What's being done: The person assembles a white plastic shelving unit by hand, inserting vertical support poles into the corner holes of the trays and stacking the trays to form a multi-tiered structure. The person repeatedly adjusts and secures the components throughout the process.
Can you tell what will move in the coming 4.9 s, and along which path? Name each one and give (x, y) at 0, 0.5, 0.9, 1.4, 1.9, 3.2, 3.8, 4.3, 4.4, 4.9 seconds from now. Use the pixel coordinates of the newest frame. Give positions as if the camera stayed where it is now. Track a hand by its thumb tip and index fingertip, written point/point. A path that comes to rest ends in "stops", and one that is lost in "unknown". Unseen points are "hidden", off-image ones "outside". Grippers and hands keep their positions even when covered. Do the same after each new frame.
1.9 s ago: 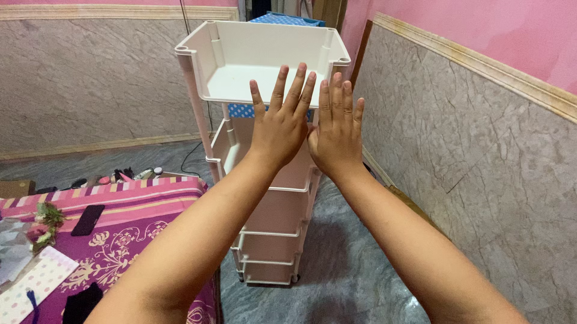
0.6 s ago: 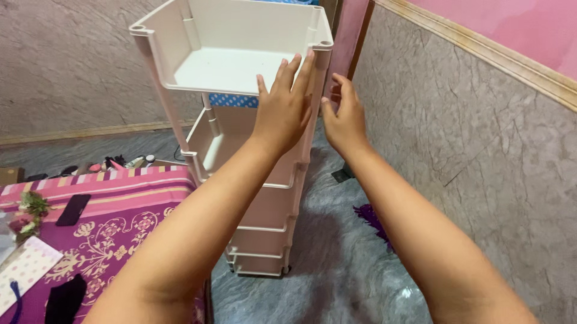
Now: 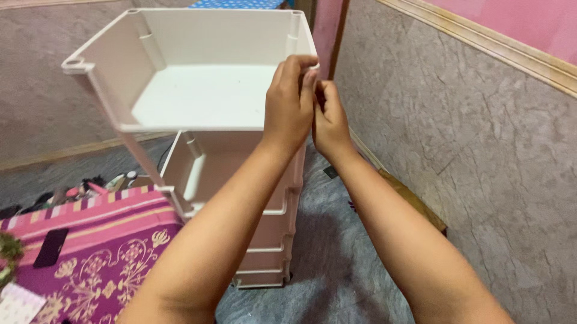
white plastic shelving unit: (221, 148) (237, 130) (275, 139) (356, 154) (371, 159) (331, 177) (317, 165) (315, 154) (312, 155) (296, 162)
left hand: (313, 70)/(313, 61) (354, 94)/(361, 88) (392, 103)/(400, 97) (424, 105)/(422, 88) (436, 108)/(407, 99) (380, 162)/(398, 162) (371, 182)/(397, 171) (348, 164)/(381, 199) (348, 163)/(378, 201) (345, 175)/(376, 195)
right hand: (310, 90)/(307, 86) (352, 115)/(347, 111) (388, 126)/(382, 122) (402, 130)/(407, 125) (408, 118)/(400, 125) (378, 122)/(392, 108) (385, 119)/(406, 123) (384, 105)/(411, 126) (383, 107)/(402, 127) (477, 100)/(453, 114)

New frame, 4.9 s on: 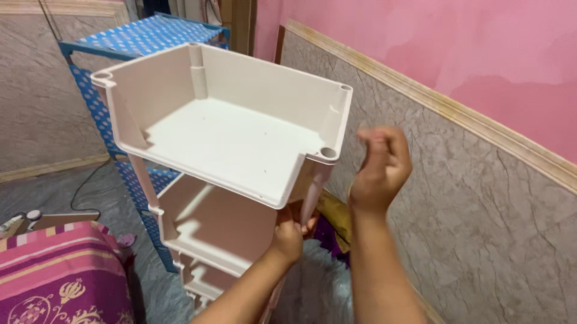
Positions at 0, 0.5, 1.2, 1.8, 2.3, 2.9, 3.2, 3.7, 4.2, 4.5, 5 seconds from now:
white plastic shelving unit: (225, 193) (232, 198) (233, 209) (230, 193) (227, 200) (234, 199) (233, 200) (293, 207) (285, 209) (291, 204) (332, 220)
left hand: (281, 199)/(312, 216) (283, 200)/(309, 213) (284, 199)/(298, 201) (266, 191)/(299, 220) (299, 200)/(305, 192) (295, 203)/(295, 198) (283, 213)/(282, 227) (255, 168)/(255, 186) (339, 198)/(323, 182) (338, 190)/(331, 187) (314, 187)/(312, 183)
right hand: (378, 132)/(363, 143) (301, 187)/(294, 195) (294, 158)/(283, 162) (325, 148)/(346, 114) (278, 142)/(301, 155) (276, 167)/(300, 160) (328, 132)/(342, 112) (327, 131)/(352, 125) (295, 117)/(304, 107) (323, 120)/(346, 129) (313, 114)/(335, 125)

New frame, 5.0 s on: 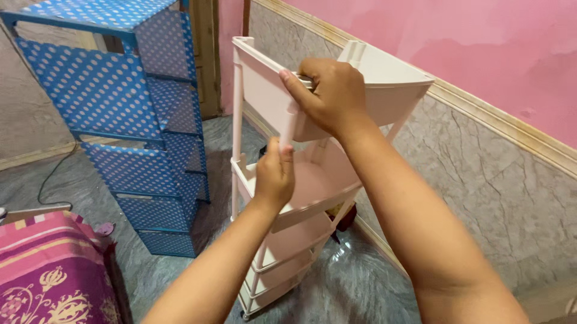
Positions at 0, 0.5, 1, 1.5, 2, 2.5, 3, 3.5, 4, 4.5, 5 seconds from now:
white plastic shelving unit: (307, 176) (286, 176) (275, 166) (265, 169) (252, 169) (253, 166) (250, 164) (251, 164) (254, 169) (262, 164) (263, 160)
left hand: (289, 147)/(287, 146) (223, 111)/(228, 122) (198, 78)/(206, 86) (187, 81)/(181, 75) (315, 154)/(329, 165) (324, 148)/(327, 177) (325, 148)/(327, 172) (316, 150)/(318, 180) (313, 155)/(317, 183) (311, 176)/(312, 201) (307, 188)/(306, 208)
right hand: (284, 74)/(305, 85) (364, 89)/(378, 88) (343, 85)/(365, 86) (293, 94)/(320, 102) (302, 104)/(317, 91) (296, 96)/(321, 109) (297, 92)/(319, 105) (364, 151)/(353, 157) (321, 145)/(315, 143) (300, 160)/(294, 158) (307, 138)/(301, 134)

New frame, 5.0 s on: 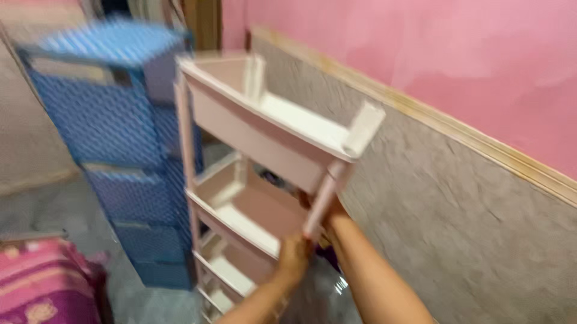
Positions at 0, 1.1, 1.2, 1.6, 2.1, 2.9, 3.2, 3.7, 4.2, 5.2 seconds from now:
white plastic shelving unit: (261, 198) (253, 204) (252, 205) (252, 209) (248, 207) (287, 211) (292, 201) (281, 160) (270, 173) (280, 189)
left hand: (307, 230)/(307, 249) (297, 239)/(305, 258) (301, 236)/(308, 253) (324, 203)/(326, 227) (318, 191)/(319, 214) (379, 171)/(330, 154) (377, 162)/(318, 156) (364, 167)/(312, 160) (364, 186)/(308, 163) (326, 114)/(309, 106)
right hand: (307, 174)/(301, 170) (324, 218)/(315, 210) (349, 191)/(354, 188) (306, 152)/(328, 163) (308, 131)/(328, 138) (333, 189)/(340, 199) (330, 188)/(334, 190) (317, 202)/(329, 193) (350, 219)/(350, 217) (336, 163)/(342, 175)

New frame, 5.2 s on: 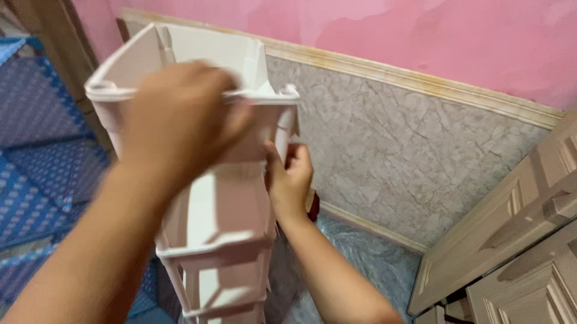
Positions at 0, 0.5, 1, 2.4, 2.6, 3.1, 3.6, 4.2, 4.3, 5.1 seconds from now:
white plastic shelving unit: (221, 193) (199, 196) (224, 179) (209, 195) (220, 175) (222, 179) (224, 181) (220, 183) (218, 182) (225, 175)
left hand: (241, 101)/(218, 97) (255, 59)/(215, 74) outside (257, 117)/(228, 114) (235, 184)/(222, 178) (248, 223)/(260, 221) (252, 227)/(258, 233) (252, 222)/(255, 230) (251, 222)/(255, 229) (273, 213)/(271, 204)
right hand: (268, 145)/(277, 154) (216, 128)/(231, 130) (225, 70)/(242, 86) (266, 169)/(256, 170) (251, 177)/(250, 180) (237, 190)/(235, 191) (237, 177)/(237, 177) (246, 159)/(248, 158) (252, 165)/(254, 164) (207, 114)/(233, 106)

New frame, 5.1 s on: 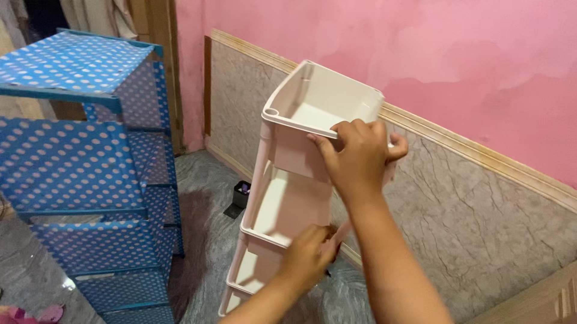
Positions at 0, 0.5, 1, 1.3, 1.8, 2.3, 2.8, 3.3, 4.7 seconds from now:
white plastic shelving unit: (302, 193) (320, 204) (327, 201) (321, 200) (319, 195) (316, 193) (316, 202) (323, 196) (345, 219)
left hand: (332, 241)/(330, 232) (312, 165)/(306, 161) (332, 166)/(328, 168) (336, 171)/(333, 183) (313, 203)/(319, 226) (313, 206)/(318, 228) (305, 210)/(314, 236) (326, 213)/(334, 237) (323, 200)/(323, 186)
right hand: (309, 137)/(331, 136) (307, 140)/(337, 133) (325, 115)/(347, 127) (368, 146)/(380, 152) (329, 186)/(324, 190) (321, 198)/(317, 204) (348, 217)/(350, 228) (338, 136)/(357, 134) (304, 113)/(331, 120)

